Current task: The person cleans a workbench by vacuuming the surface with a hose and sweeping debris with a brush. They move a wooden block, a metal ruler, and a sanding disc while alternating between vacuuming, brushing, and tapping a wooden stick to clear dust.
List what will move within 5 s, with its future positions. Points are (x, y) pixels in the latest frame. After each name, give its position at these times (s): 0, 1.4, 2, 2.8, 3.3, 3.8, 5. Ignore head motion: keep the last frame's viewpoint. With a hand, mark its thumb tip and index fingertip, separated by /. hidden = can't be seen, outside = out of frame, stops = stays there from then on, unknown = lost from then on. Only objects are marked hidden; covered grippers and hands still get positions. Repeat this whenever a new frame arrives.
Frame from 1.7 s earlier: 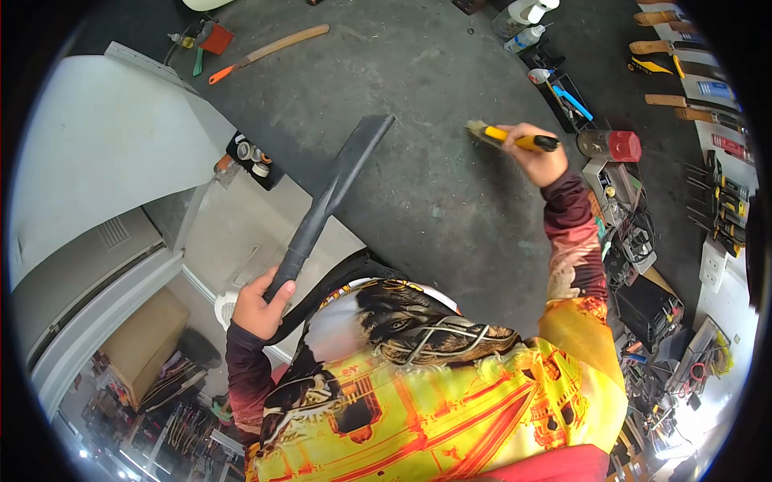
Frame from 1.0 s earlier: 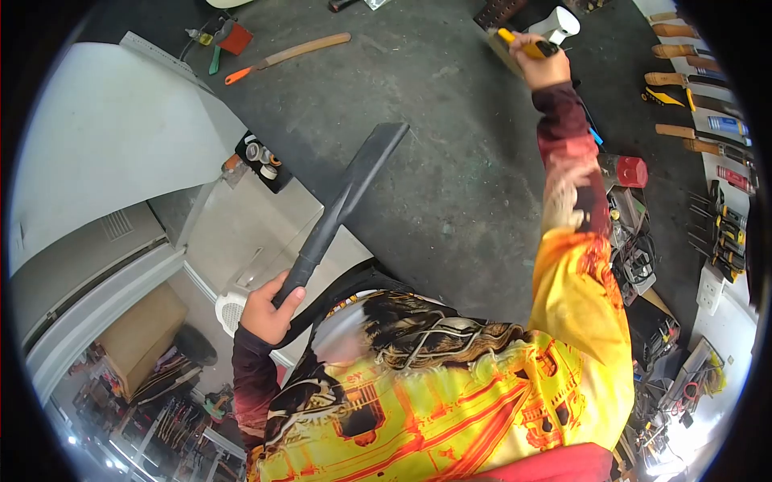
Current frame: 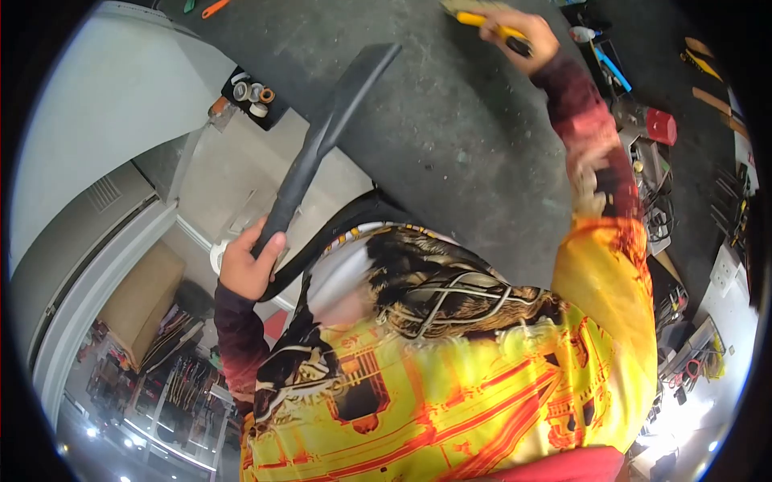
black vacuum hose with crevice nozzle: (318, 142) (370, 86) (363, 125) (472, 79) (511, 117) (557, 132) (490, 212)
yellow-handled paintbrush: (476, 20) (624, 115) (626, 111) (549, 313) (475, 362) (515, 355) (602, 236)
left hand: (282, 234)/(277, 215) (302, 176)/(302, 157) (306, 188)/(298, 171) (418, 109)/(395, 76) (469, 128)/(451, 95) (526, 133)/(500, 104) (437, 239)/(406, 213)
right hand: (494, 39)/(496, 35) (620, 115)/(626, 119) (616, 101)/(628, 108) (547, 300)/(548, 309) (474, 351)/(480, 354) (517, 346)/(521, 345) (598, 234)/(611, 224)

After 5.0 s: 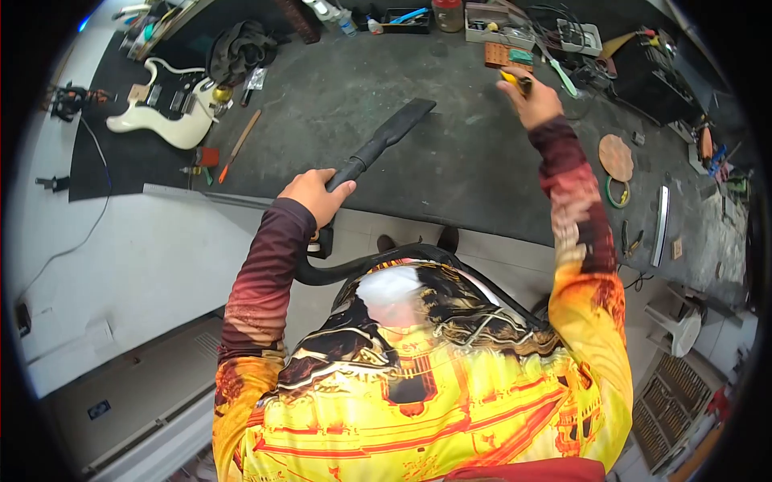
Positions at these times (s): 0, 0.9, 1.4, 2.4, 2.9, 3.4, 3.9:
black vacuum hose with crevice nozzle: (379, 142) (287, 172) (286, 168) (330, 145) (306, 112) (270, 82) (306, 189)
yellow-handled paintbrush: (511, 80) (506, 104) (455, 153) (493, 259) (503, 267) (497, 283) (469, 292)
left hand: (349, 180)/(333, 186) (253, 210)/(255, 202) (252, 192)/(257, 177) (302, 167)/(294, 179) (297, 156)/(289, 146) (290, 140)/(265, 115) (279, 196)/(269, 193)
right hand: (499, 80)/(508, 67) (499, 107)/(514, 97) (446, 147)/(469, 141) (491, 261)/(507, 251) (498, 268)/(512, 258) (494, 284)/(509, 273) (465, 294)/(480, 282)

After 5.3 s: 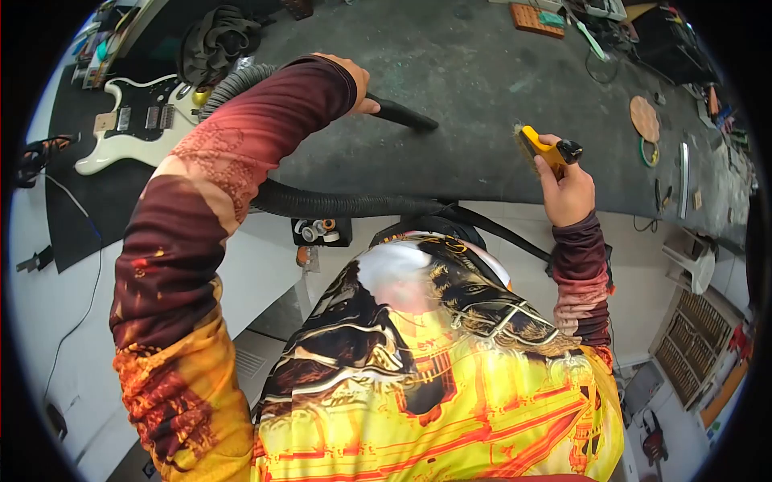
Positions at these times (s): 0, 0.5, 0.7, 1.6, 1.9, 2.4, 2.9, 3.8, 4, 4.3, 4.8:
black vacuum hose with crevice nozzle: (391, 112) (390, 79) (380, 55) (389, 36) (381, 41) (375, 62) (332, 104) (290, 96) (268, 118) (272, 116) (284, 120)
yellow-handled paintbrush: (538, 146) (536, 95) (532, 66) (515, 63) (519, 68) (500, 59) (377, 78) (378, 48) (380, 92) (510, 70) (522, 69)
left hand: (377, 102)/(349, 87) (372, 77)/(348, 72) (359, 58)/(341, 53) (376, 43)/(356, 39) (367, 40)/(336, 40) (358, 64)/(329, 63) (312, 114)/(286, 116) (269, 109)/(257, 109) (248, 141)/(242, 146) (249, 139)/(242, 142) (259, 142)/(248, 144)
right hand: (542, 158)/(545, 136) (536, 102)/(540, 88) (527, 64)/(535, 61) (512, 71)/(509, 53) (521, 74)/(523, 58) (500, 64)/(501, 50) (390, 78)/(386, 64) (379, 55)/(382, 45) (386, 91)/(388, 77) (501, 55)/(511, 57) (512, 55)/(522, 55)

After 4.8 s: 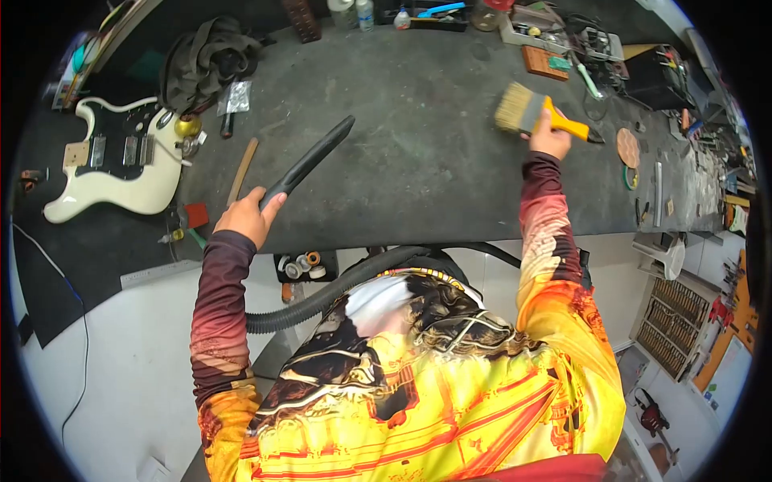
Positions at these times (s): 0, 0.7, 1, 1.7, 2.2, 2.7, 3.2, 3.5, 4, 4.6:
black vacuum hose with crevice nozzle: (306, 164) (333, 153) (338, 142) (369, 139) (494, 181) (603, 158) (629, 155) (631, 164) (607, 218) (574, 259)
yellow-handled paintbrush: (545, 117) (545, 149) (553, 160) stops
left hand: (281, 192)/(260, 191) (304, 179)/(282, 170) (309, 169)/(286, 165) (344, 186)/(310, 186) (469, 224)/(431, 206) (606, 193)/(585, 179) (638, 190)/(623, 180) (638, 205)/(623, 192) (597, 261)/(574, 255) (561, 296)/(534, 296)
right hand: (539, 105)/(545, 102) (549, 142)/(552, 143) (562, 162)/(560, 174) (657, 164)/(655, 166) (593, 207)/(586, 205) (667, 190)/(667, 185) (672, 177)/(667, 171) (660, 188)/(659, 175) (647, 231)/(648, 218) (643, 241)/(645, 229)

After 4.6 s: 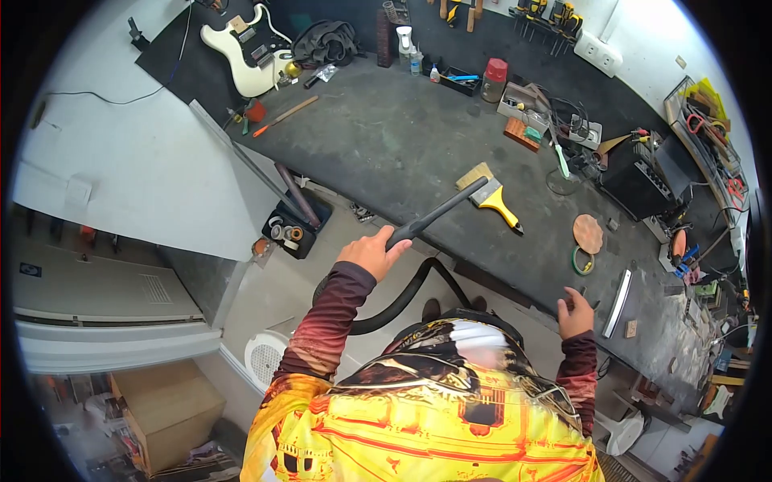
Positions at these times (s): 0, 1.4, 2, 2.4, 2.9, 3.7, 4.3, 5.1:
black vacuum hose with crevice nozzle: (435, 214) (589, 216) (590, 214) (572, 209) (406, 203) (334, 126) (344, 104) (344, 100)
flat wooden stick: hidden hidden hidden (690, 345) (670, 326) (466, 117) (433, 123) (422, 128)
left hand: (408, 239)/(387, 234) (595, 246)/(581, 226) (600, 244)/(586, 227) (577, 240)/(556, 232) (396, 233)/(364, 238) (312, 141)/(300, 144) (321, 112)/(312, 113) (321, 106)/(314, 107)
right hand: (562, 301)/(568, 288) (694, 338)/(693, 334) (694, 338)/(695, 333) (691, 354)/(692, 352) (660, 336)/(664, 335) (461, 131)/(472, 126) (426, 138)/(439, 132) (410, 144)/(422, 138)

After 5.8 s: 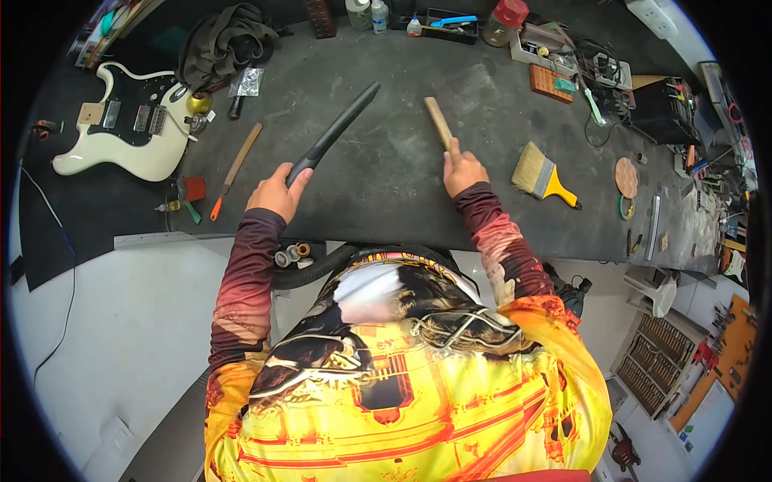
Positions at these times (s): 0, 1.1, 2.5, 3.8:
black vacuum hose with crevice nozzle: (330, 134) (328, 133) hidden (301, 143)
flat wooden stick: (439, 125) (431, 69) (401, 97) (424, 73)
right hand: (439, 158)/(447, 140) (441, 97)/(443, 80) (419, 113)/(424, 99) (439, 97)/(440, 79)

